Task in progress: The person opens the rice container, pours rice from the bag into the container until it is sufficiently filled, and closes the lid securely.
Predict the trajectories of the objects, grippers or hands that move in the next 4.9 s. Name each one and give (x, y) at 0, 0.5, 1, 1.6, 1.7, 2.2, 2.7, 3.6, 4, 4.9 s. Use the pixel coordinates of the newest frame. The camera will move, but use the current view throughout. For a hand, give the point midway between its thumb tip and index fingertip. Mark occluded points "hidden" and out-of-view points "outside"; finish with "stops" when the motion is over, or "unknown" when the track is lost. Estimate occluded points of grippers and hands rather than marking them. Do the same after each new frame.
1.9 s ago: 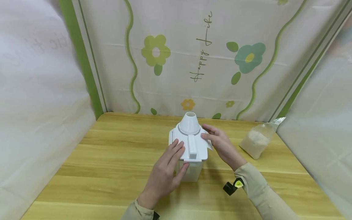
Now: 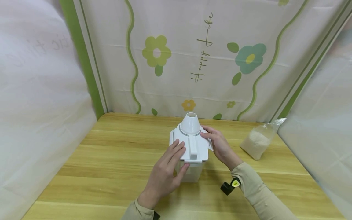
left hand: (187, 158) (188, 159) (188, 160) (191, 158) (191, 158) (190, 157) (182, 151) (172, 139) (171, 134) (167, 140)
right hand: (199, 130) (203, 132) (206, 134) (210, 138) (210, 138) (211, 138) (212, 140) (212, 147) (210, 151) (214, 148)

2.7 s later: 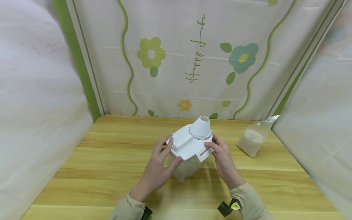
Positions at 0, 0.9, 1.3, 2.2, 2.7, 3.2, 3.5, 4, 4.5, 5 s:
left hand: (177, 150) (168, 138) (166, 133) (162, 140) (162, 140) (162, 141) (161, 141) (156, 141) (159, 140) (162, 141)
right hand: (207, 138) (207, 145) (205, 150) (209, 147) (210, 147) (206, 140) stops

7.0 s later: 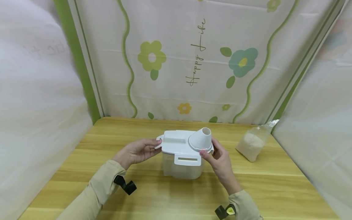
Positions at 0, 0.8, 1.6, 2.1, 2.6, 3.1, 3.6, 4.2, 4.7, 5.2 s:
left hand: (161, 143) (160, 138) (169, 138) stops
right hand: (204, 144) (204, 144) (204, 144) (204, 144) (204, 144) (205, 144) (213, 145) stops

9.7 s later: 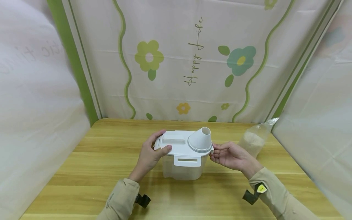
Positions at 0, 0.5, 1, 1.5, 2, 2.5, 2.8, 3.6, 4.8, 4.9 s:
right hand: (212, 147) (212, 147) (213, 145) (214, 144) (214, 144) (214, 144) (214, 144) (218, 155) (208, 157) (207, 158)

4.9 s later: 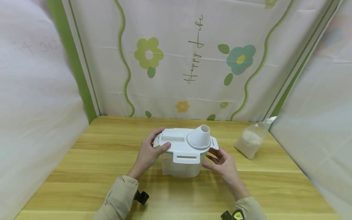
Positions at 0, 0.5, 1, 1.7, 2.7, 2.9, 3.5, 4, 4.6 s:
left hand: (167, 137) (166, 137) (167, 137) (167, 134) (177, 135) (179, 135) (181, 137) stops
right hand: (206, 155) (200, 157) stops

